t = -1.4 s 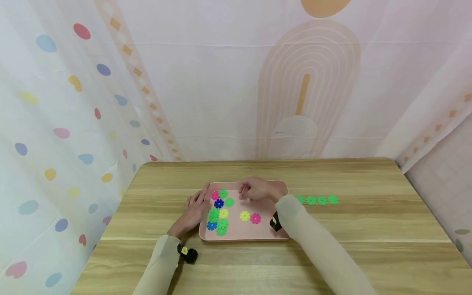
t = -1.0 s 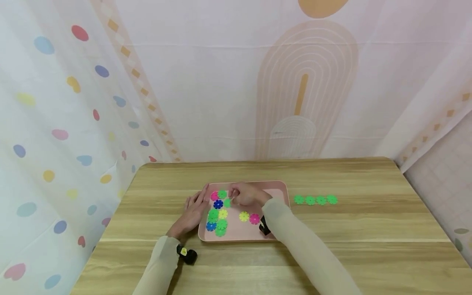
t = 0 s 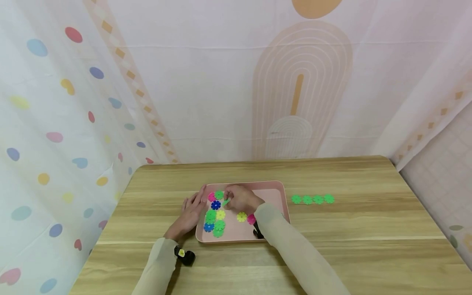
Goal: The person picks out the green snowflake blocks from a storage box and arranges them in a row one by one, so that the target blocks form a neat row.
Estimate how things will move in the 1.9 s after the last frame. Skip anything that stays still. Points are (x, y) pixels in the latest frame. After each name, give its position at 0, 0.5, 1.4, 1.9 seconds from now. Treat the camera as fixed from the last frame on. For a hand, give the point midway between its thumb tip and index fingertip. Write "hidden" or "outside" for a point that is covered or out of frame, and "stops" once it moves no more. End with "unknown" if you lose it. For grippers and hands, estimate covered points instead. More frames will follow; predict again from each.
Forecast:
green snowflake block: (226, 202) (227, 202) (232, 200) (243, 191)
right hand: (215, 204) (216, 204) (220, 201) (232, 192)

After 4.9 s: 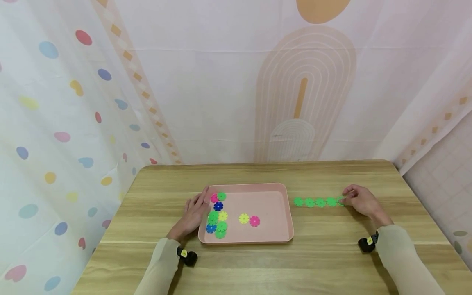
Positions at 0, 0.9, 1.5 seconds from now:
right hand: (329, 198) (296, 180) (250, 183)

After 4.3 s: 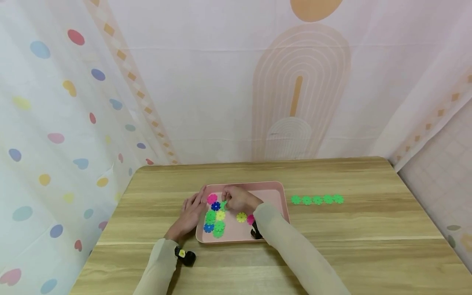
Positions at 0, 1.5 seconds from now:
green snowflake block: (223, 204) (255, 191)
right hand: (215, 204) (244, 188)

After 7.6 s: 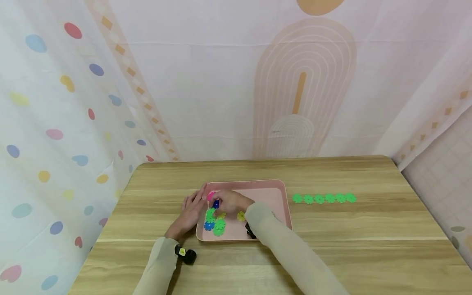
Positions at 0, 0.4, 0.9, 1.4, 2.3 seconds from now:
green snowflake block: (211, 213) (213, 211) (218, 209) (224, 201) (249, 188)
right hand: (202, 211) (205, 210) (210, 205) (216, 197) (240, 186)

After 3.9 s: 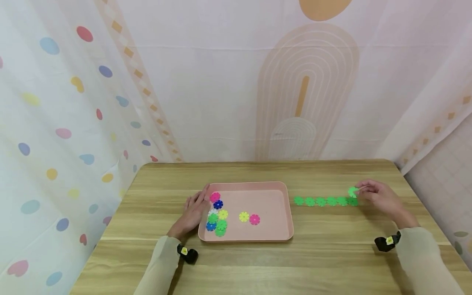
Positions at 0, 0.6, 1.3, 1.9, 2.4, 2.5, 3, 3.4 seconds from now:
green snowflake block: (353, 192) (364, 200) stops
right hand: (343, 189) (353, 197) (354, 198) (354, 197) (327, 183) (320, 182) (281, 181) (251, 188)

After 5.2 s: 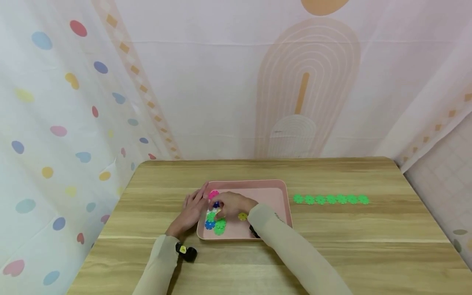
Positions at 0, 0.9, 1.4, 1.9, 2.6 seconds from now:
green snowflake block: (212, 216) (214, 217) (215, 216) (218, 214) (232, 203)
right hand: (202, 214) (205, 215) (209, 211) (211, 209) (224, 199)

